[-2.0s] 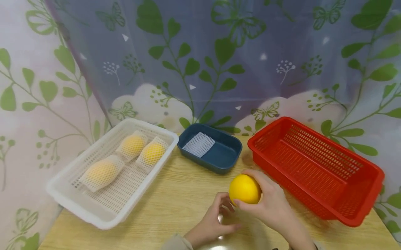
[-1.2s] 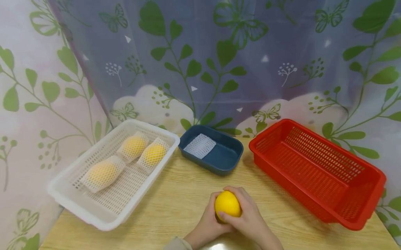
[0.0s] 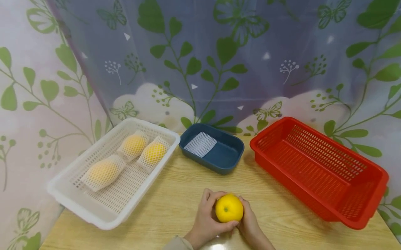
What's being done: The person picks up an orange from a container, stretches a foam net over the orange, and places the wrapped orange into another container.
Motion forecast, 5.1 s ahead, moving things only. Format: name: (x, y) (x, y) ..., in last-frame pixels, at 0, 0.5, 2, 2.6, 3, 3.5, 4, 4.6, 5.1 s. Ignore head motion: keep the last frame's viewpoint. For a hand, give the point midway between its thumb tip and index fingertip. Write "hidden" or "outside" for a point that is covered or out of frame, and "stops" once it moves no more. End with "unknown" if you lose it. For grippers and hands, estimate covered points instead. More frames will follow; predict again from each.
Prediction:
left hand: (231, 203) (231, 204) (230, 202) (225, 195) (230, 201) stops
right hand: (232, 194) (230, 201) (224, 199) (229, 192) (225, 175) (210, 147) (205, 146) (206, 155) (207, 150)

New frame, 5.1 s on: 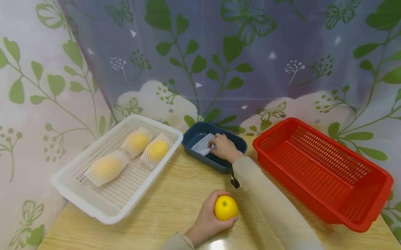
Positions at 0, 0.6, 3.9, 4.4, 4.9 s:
white foam net: (204, 144) (205, 140) (203, 193) (219, 196) (226, 203)
right hand: (210, 149) (213, 139) (214, 178) (225, 175) (232, 184)

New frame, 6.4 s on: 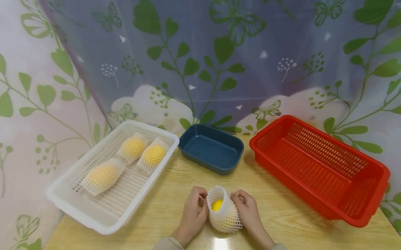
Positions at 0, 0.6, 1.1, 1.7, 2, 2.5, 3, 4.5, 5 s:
orange: (224, 215) (223, 215) (222, 214) (216, 207) (216, 207) (209, 200) (207, 198) (210, 200) (210, 201)
white foam net: (224, 211) (224, 211) (223, 211) (217, 204) (217, 204) (209, 197) (210, 196) (211, 200) (211, 200)
left hand: (208, 193) (223, 207) (223, 208) (217, 201) (219, 201) (211, 195) (208, 191) (213, 195) (211, 194)
right hand: (230, 193) (229, 194) (228, 192) (223, 192) (224, 191) (223, 199) (223, 200) (221, 200) (221, 197)

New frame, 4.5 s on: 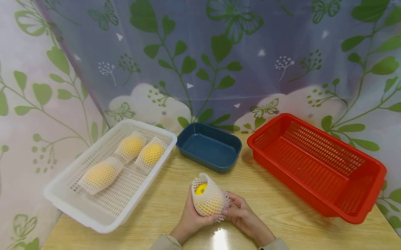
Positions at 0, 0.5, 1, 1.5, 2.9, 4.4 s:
orange: (208, 199) (208, 199) (211, 199) (210, 198) (216, 195) (209, 191)
left hand: (211, 193) (209, 193) (211, 197) (210, 192) (206, 186) (202, 181)
right hand: (219, 198) (219, 195) (217, 200) (219, 194) (227, 189) (221, 187)

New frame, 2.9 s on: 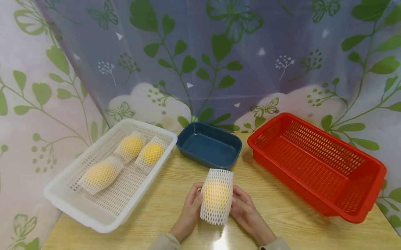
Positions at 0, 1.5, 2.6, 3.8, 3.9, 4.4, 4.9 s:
orange: (216, 194) (209, 190) (167, 185) (120, 177) (121, 179) (129, 182) (130, 180)
white foam net: (217, 197) (210, 191) (168, 183) (124, 176) (125, 177) (130, 180) (132, 178)
left hand: (207, 186) (202, 180) (175, 180) (125, 174) (127, 178) (131, 182) (133, 178)
right hand: (227, 189) (221, 186) (184, 185) (146, 186) (145, 185) (146, 187) (147, 189)

